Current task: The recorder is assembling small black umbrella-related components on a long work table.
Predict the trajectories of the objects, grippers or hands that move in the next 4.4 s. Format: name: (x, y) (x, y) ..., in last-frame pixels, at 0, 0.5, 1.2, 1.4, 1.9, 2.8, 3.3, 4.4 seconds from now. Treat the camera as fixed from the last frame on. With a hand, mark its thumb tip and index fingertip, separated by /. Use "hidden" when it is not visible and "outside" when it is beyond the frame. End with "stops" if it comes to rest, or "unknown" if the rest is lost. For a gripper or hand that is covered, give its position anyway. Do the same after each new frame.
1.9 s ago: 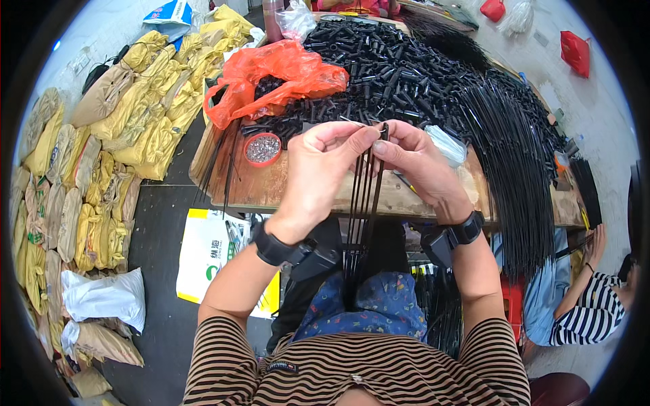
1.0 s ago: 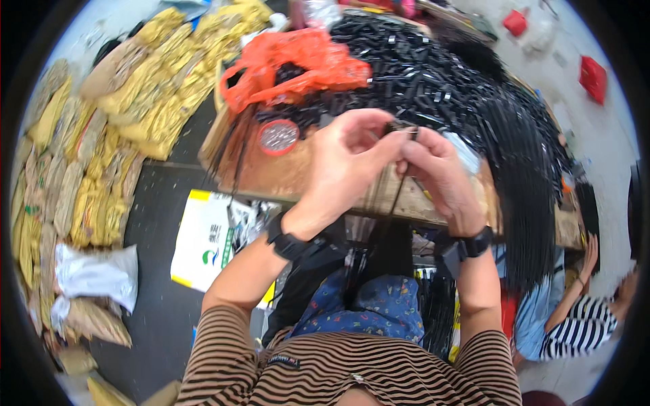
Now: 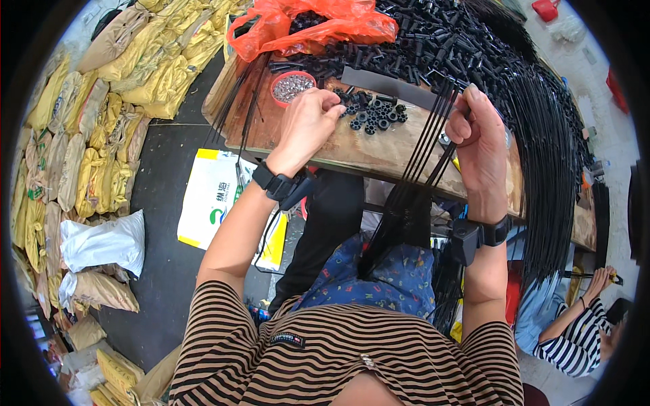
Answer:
black umbrella rib assembly: (418, 175) (408, 174) (406, 174) (407, 175) (403, 173) (397, 178) (397, 181) (388, 181)
small black notched plastic cap: (340, 105) (358, 79) (380, 77) (388, 77) (410, 76) (409, 82) (406, 81) (400, 77)
left hand: (341, 109)/(333, 98) (358, 88)/(357, 75) (398, 82)/(415, 63) (402, 83)/(421, 65) (404, 85)/(414, 64) (403, 88)/(410, 72) (396, 81)/(409, 69) (405, 89)/(409, 69)
right hand: (475, 92)/(463, 100) (457, 85)/(445, 101) (418, 115)/(418, 112) (417, 114)/(419, 111) (412, 112)/(412, 113) (400, 112)/(402, 112) (405, 121)/(396, 116) (401, 120)/(397, 120)

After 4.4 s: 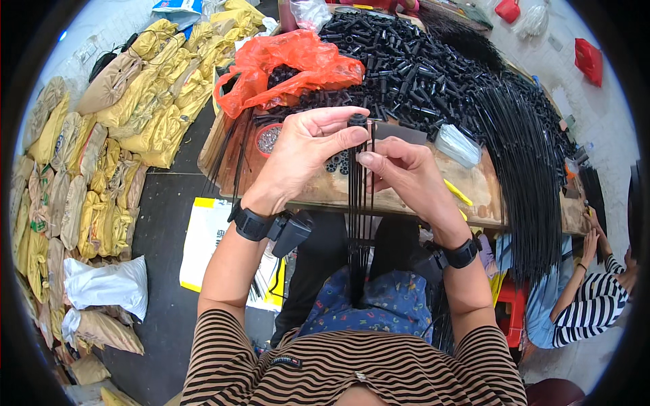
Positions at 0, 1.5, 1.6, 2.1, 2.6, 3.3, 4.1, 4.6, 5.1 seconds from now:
yellow-handled pliers: (450, 191) (450, 191) (450, 191) (450, 191) (450, 191) (450, 191) (432, 180) (422, 162) (421, 153)
left hand: (361, 131)/(366, 112) (360, 131)/(361, 105) (361, 130)/(363, 107) (362, 133)/(357, 109) (360, 128)/(355, 103) (368, 136)/(361, 112) (386, 119)/(405, 126) (382, 115)/(394, 119) (381, 116)/(393, 115)
right hand: (364, 158)/(362, 158) (353, 164)/(361, 163) (366, 154)/(371, 151) (376, 132)/(381, 132) (371, 135)/(378, 136) (386, 134)/(387, 120) (437, 195)/(445, 174) (417, 179)/(417, 155) (414, 167)/(416, 131)

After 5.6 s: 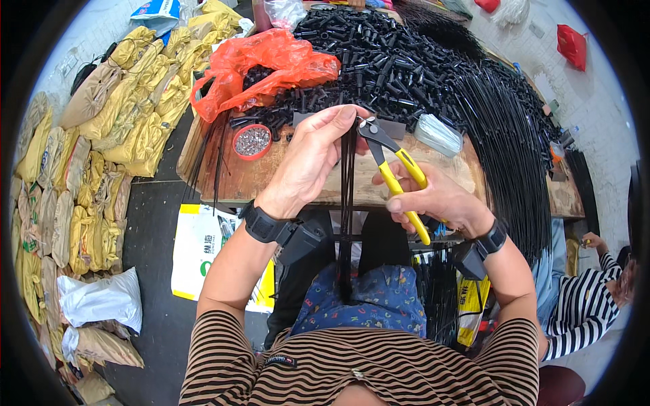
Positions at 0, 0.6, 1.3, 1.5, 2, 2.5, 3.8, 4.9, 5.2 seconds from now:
black umbrella rib assembly: (346, 205) (329, 209) (298, 240) (290, 248) (269, 269) (306, 235) (316, 219) (248, 243) (233, 236)
yellow-handled pliers: (392, 167) (378, 163) (361, 172) (353, 189) (311, 199) (351, 184) (366, 164) (261, 135) (235, 133)
left hand: (350, 107)/(369, 111) (330, 109)/(351, 114) (305, 115)/(324, 131) (291, 128)/(310, 143) (232, 161)/(255, 149) (286, 129)/(316, 134) (305, 120)/(333, 124) (183, 175)/(220, 164) (178, 182)/(212, 170)
right hand: (392, 210)/(379, 186) (387, 211)/(376, 184) (384, 163)/(379, 179) (380, 178)/(372, 190) (339, 226)/(328, 172) (374, 212)/(355, 191) (391, 162)/(362, 174) (284, 150)/(289, 137) (260, 139)/(260, 127)

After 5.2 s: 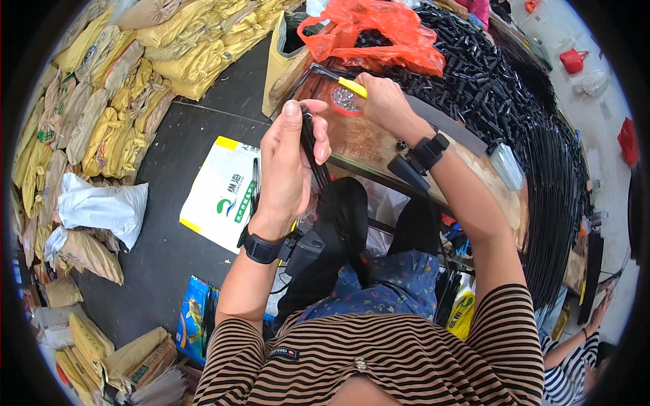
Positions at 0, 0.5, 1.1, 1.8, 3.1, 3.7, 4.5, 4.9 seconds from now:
black umbrella rib assembly: (324, 183) (319, 176) (353, 182) (396, 193) (402, 193) (399, 191) (391, 193) (393, 193)
yellow-handled pliers: (345, 82) (342, 82) (391, 69) (453, 87) (466, 90) (458, 87) (441, 151) (445, 151)
left hand: (286, 102)/(324, 107) (291, 99)/(326, 105) (338, 87)/(365, 96) (414, 92)/(430, 103) (425, 94)/(438, 100) (416, 92)/(438, 106) (401, 90)/(419, 110) (406, 93)/(423, 106)
right hand: (355, 100)/(358, 88) (352, 100)/(354, 88) (375, 91)/(368, 83) (423, 110)/(422, 96) (434, 109)/(441, 102) (441, 105)/(430, 97) (450, 155)/(431, 164) (459, 149)/(436, 159)

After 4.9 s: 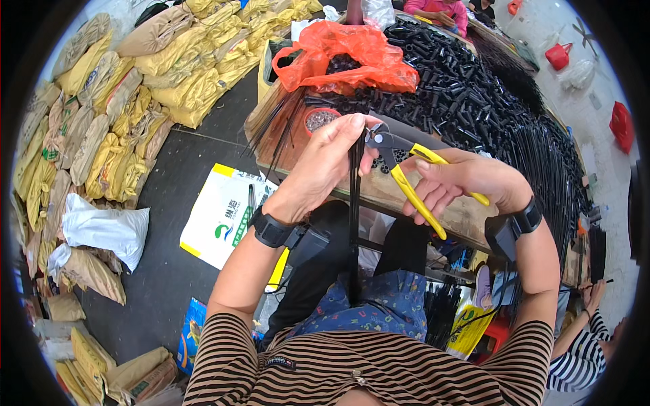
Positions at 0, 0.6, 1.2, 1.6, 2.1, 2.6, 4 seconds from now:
yellow-handled pliers: (406, 165) (412, 167) (417, 163) (417, 160) (410, 165) (413, 161) (414, 154)
right hand: (417, 162)/(401, 175) (420, 171)/(411, 183) (417, 173)/(421, 188) (419, 174)/(421, 185) (410, 177)/(413, 193) (418, 163)/(405, 169) (411, 166)/(421, 166)

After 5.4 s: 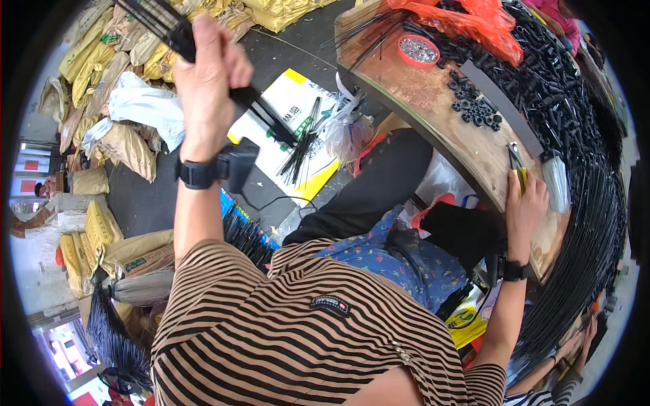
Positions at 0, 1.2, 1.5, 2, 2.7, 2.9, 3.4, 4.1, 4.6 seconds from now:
black umbrella rib assembly: (208, 63) (293, 213) (293, 214) (273, 218) (291, 213) (283, 212) (272, 195) (291, 143) (304, 131)
yellow-handled pliers: (519, 171) (536, 175) (538, 177) (539, 175) (539, 176) (540, 176) (534, 177) (533, 182) (531, 187)
left hand: (200, 19)/(232, 42) (297, 209)/(295, 210) (302, 209)/(299, 216) (283, 214)/(282, 217) (296, 202)/(297, 207) (286, 201)/(288, 205) (279, 189)/(279, 194) (286, 166)/(277, 152) (299, 180)/(295, 177)
right hand: (514, 175)/(529, 171) (531, 187)/(543, 179) (533, 189)/(543, 182) (534, 185)/(546, 182) (532, 194)/(542, 185) (541, 199)/(543, 181) (531, 187)/(542, 183) (529, 190)/(541, 183) (525, 192)/(540, 193)

